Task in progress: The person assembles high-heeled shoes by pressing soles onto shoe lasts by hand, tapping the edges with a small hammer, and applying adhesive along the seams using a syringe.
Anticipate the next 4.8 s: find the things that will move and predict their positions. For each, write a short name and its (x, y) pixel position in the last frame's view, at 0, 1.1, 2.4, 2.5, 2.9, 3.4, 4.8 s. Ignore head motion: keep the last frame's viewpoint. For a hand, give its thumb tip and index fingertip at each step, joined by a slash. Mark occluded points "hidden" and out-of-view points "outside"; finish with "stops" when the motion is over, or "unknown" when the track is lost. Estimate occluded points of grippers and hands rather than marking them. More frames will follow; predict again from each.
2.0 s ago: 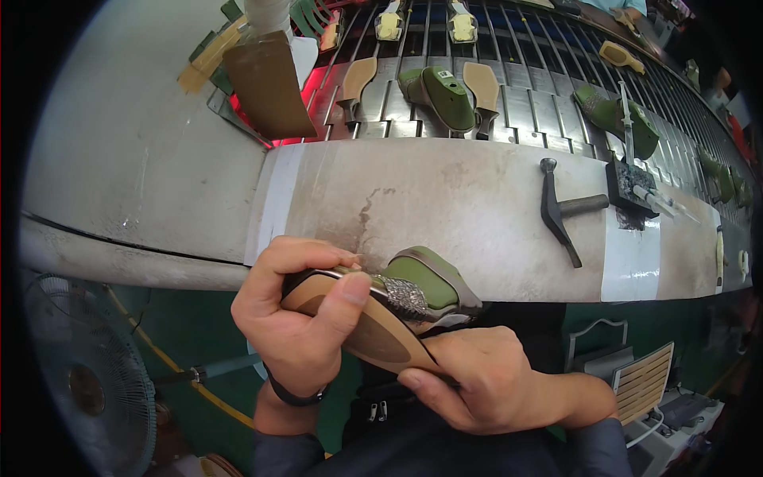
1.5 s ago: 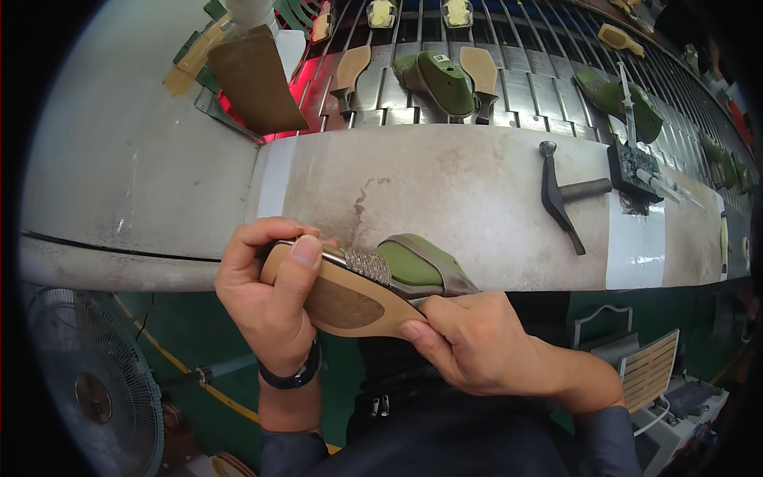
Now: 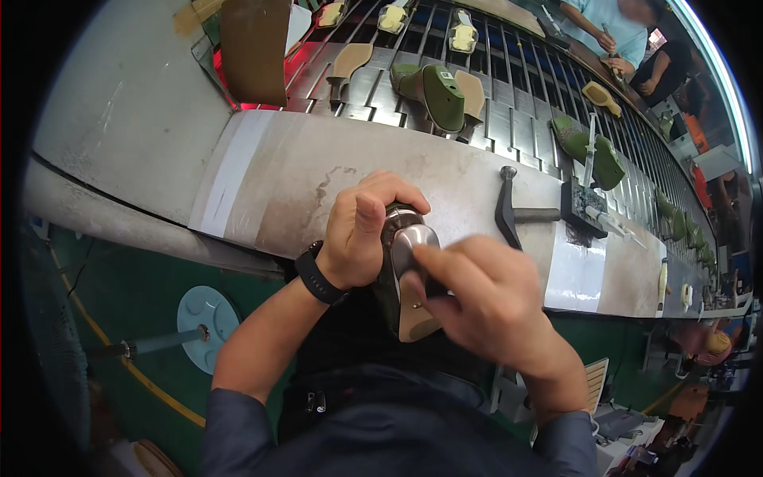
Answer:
silver high-heeled shoe on a green last: (408, 268) (386, 258) (397, 231) (397, 231) (387, 234) (389, 231) (344, 211)
left hand: (358, 201)/(420, 209) (344, 178)/(413, 194) (400, 128)/(424, 146) (400, 131)/(420, 144) (381, 129)/(407, 134) (373, 116)/(409, 144) (345, 254)/(325, 202)
right hand: (424, 281)/(427, 237) (394, 238)/(399, 212) (404, 202)/(419, 214) (409, 223)/(425, 231) (401, 220)/(417, 221) (391, 206)/(414, 225) (373, 239)/(371, 179)

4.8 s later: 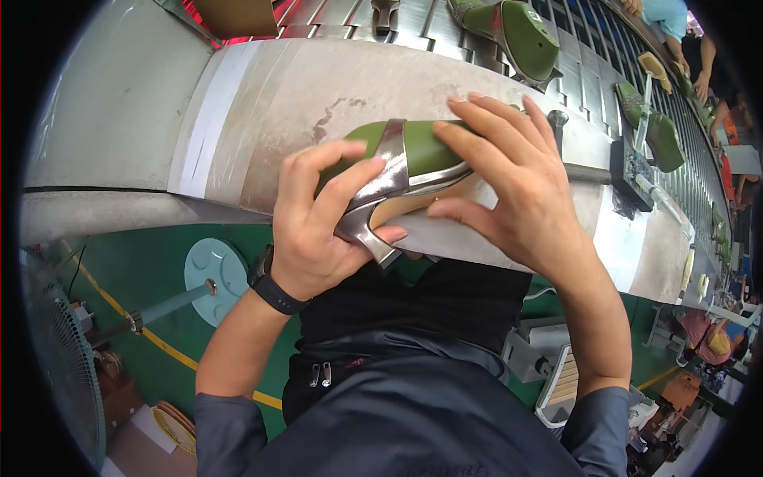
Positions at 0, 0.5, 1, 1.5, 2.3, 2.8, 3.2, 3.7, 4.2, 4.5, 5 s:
silver high-heeled shoe on a green last: (405, 167) (397, 160) (392, 152) (407, 157) (413, 159) (421, 168) (443, 164) (447, 162) (451, 151) (454, 157) (448, 153)
small dark cobbler's hammer: (570, 171) (570, 171) (570, 171) (570, 171) (570, 171) (559, 167) (588, 192) (590, 121) (570, 142) (568, 114) (556, 103)
left hand: (402, 224)/(378, 156) (403, 224)/(388, 161) (403, 211)/(393, 167) (376, 248)/(394, 151) (412, 191)/(422, 100) (425, 204)/(424, 111) (450, 196)/(477, 92) (449, 195)/(484, 89) (449, 194)/(485, 85) (445, 205)/(465, 80) (443, 202)/(461, 79)
right hand: (443, 206)/(449, 125) (410, 200)/(413, 127) (419, 188)/(418, 140) (452, 189)/(449, 104) (444, 179)/(442, 104) (570, 182)/(565, 142) (533, 183)/(543, 152) (530, 122)/(519, 107) (520, 159)/(518, 128) (519, 132)/(517, 109) (514, 131)/(508, 110)

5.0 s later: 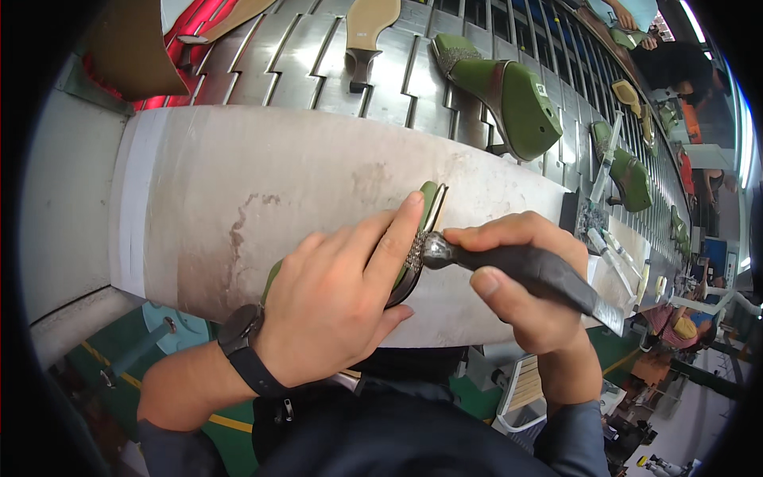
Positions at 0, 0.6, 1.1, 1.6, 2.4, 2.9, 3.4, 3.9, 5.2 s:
silver high-heeled shoe on a green last: (399, 277) (390, 283) (346, 281) (355, 276) (359, 258) (323, 289) (370, 414) (252, 272) (238, 259)
small dark cobbler's hammer: (527, 267) (410, 396) (398, 393) (381, 403) (524, 206) (542, 301) outside (421, 380) (347, 410)
left hand: (394, 312)/(418, 190) (392, 310)/(400, 188) (358, 290)/(357, 221) (362, 302)/(358, 225) (379, 281)/(370, 196) (395, 315)/(425, 156) (414, 382)/(463, 377) (344, 354)/(266, 312) (294, 324)/(271, 308)
right hand: (473, 273)/(469, 240) (378, 352)/(393, 332) (363, 363)/(372, 340) (349, 378)/(345, 352) (464, 173)/(457, 166) (492, 273)/(485, 227) outside (378, 369)/(374, 340) (320, 396)/(310, 374)

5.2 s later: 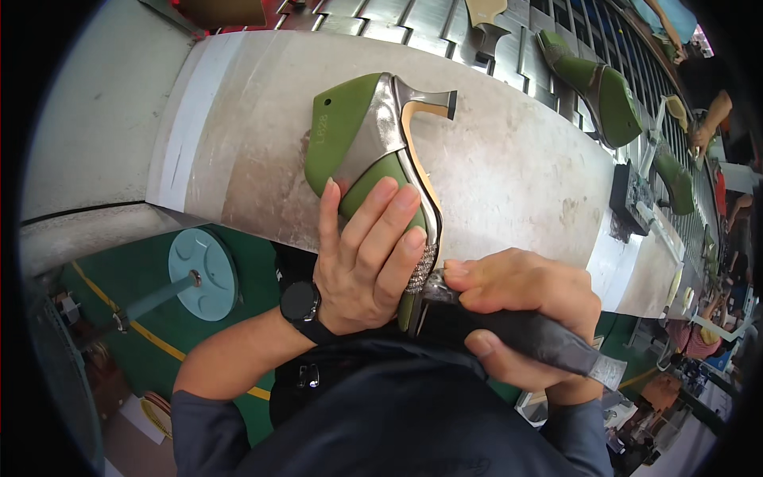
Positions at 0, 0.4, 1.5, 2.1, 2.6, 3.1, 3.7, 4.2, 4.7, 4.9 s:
silver high-heeled shoe on a green last: (376, 173) (377, 175) (379, 169) (381, 175) (375, 171) (361, 162) (391, 234) (378, 256) (372, 254) (366, 257)
small dark cobbler's hammer: (519, 330) (510, 371) (533, 151) (478, 75) (480, 73) (484, 77) (504, 192) (498, 191) stops
left hand: (420, 256)/(421, 225) (438, 280)/(410, 223) (430, 277)/(411, 237) (422, 279)/(420, 246) (417, 263)/(416, 241) (404, 245)/(402, 220) (418, 320)/(443, 295) (414, 332)/(433, 323) (398, 330)/(418, 328) (392, 333)/(408, 334)
right hand: (467, 328)/(473, 294) (460, 372)/(466, 333) (491, 188)/(476, 167) (446, 90)/(433, 84) (436, 110)/(428, 107) (413, 108)/(419, 119) (524, 227)/(529, 187) (515, 222)/(525, 187) (463, 259)/(463, 244) (406, 256)/(408, 255)

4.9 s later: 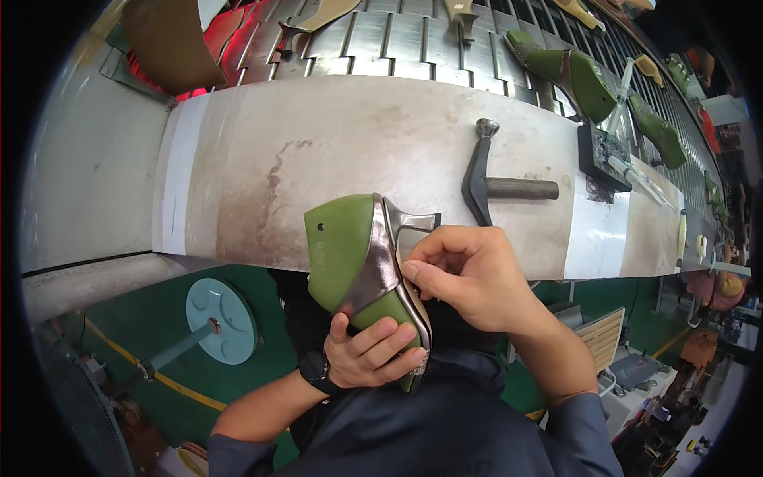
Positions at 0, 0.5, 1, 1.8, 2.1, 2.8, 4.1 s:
silver high-heeled shoe on a green last: (372, 274) (364, 276) (359, 277) (352, 278) (348, 274) (347, 281) (370, 274)
plastic glue syringe with green tip: (632, 175) (632, 175) (632, 175) (632, 175) (632, 175) (638, 187) (490, 290)
left hand: (412, 345)/(425, 342) (415, 348)/(416, 356) (414, 343)/(408, 364) (410, 348)/(396, 359) (406, 343)/(395, 347) (404, 348)/(395, 348) (404, 346)/(415, 350)
right hand: (408, 266)/(411, 265) (401, 271)/(408, 273) (397, 276)/(405, 276) (429, 283)/(430, 278) (594, 195)/(595, 179) (638, 172)/(626, 159) (410, 277)/(421, 258)

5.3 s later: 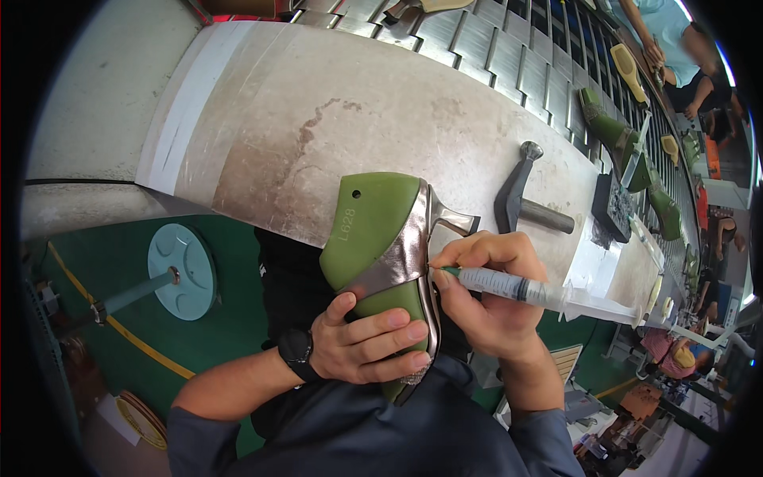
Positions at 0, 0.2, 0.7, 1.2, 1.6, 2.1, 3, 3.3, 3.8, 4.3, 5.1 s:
plastic glue syringe with green tip: (531, 292) (529, 293) (528, 296) (529, 297) (530, 296) (526, 310) (490, 313) (464, 331) (462, 332) (464, 338) (515, 352)
right hand: (437, 269)/(466, 258) (437, 264)/(466, 253) (437, 271)/(463, 260) (435, 272)/(462, 263) (435, 270)/(461, 260) (433, 281)/(461, 258) (442, 392)/(478, 324) (431, 431)/(448, 360) (445, 420)/(449, 360) (458, 423)/(457, 369) (516, 463)/(506, 385)

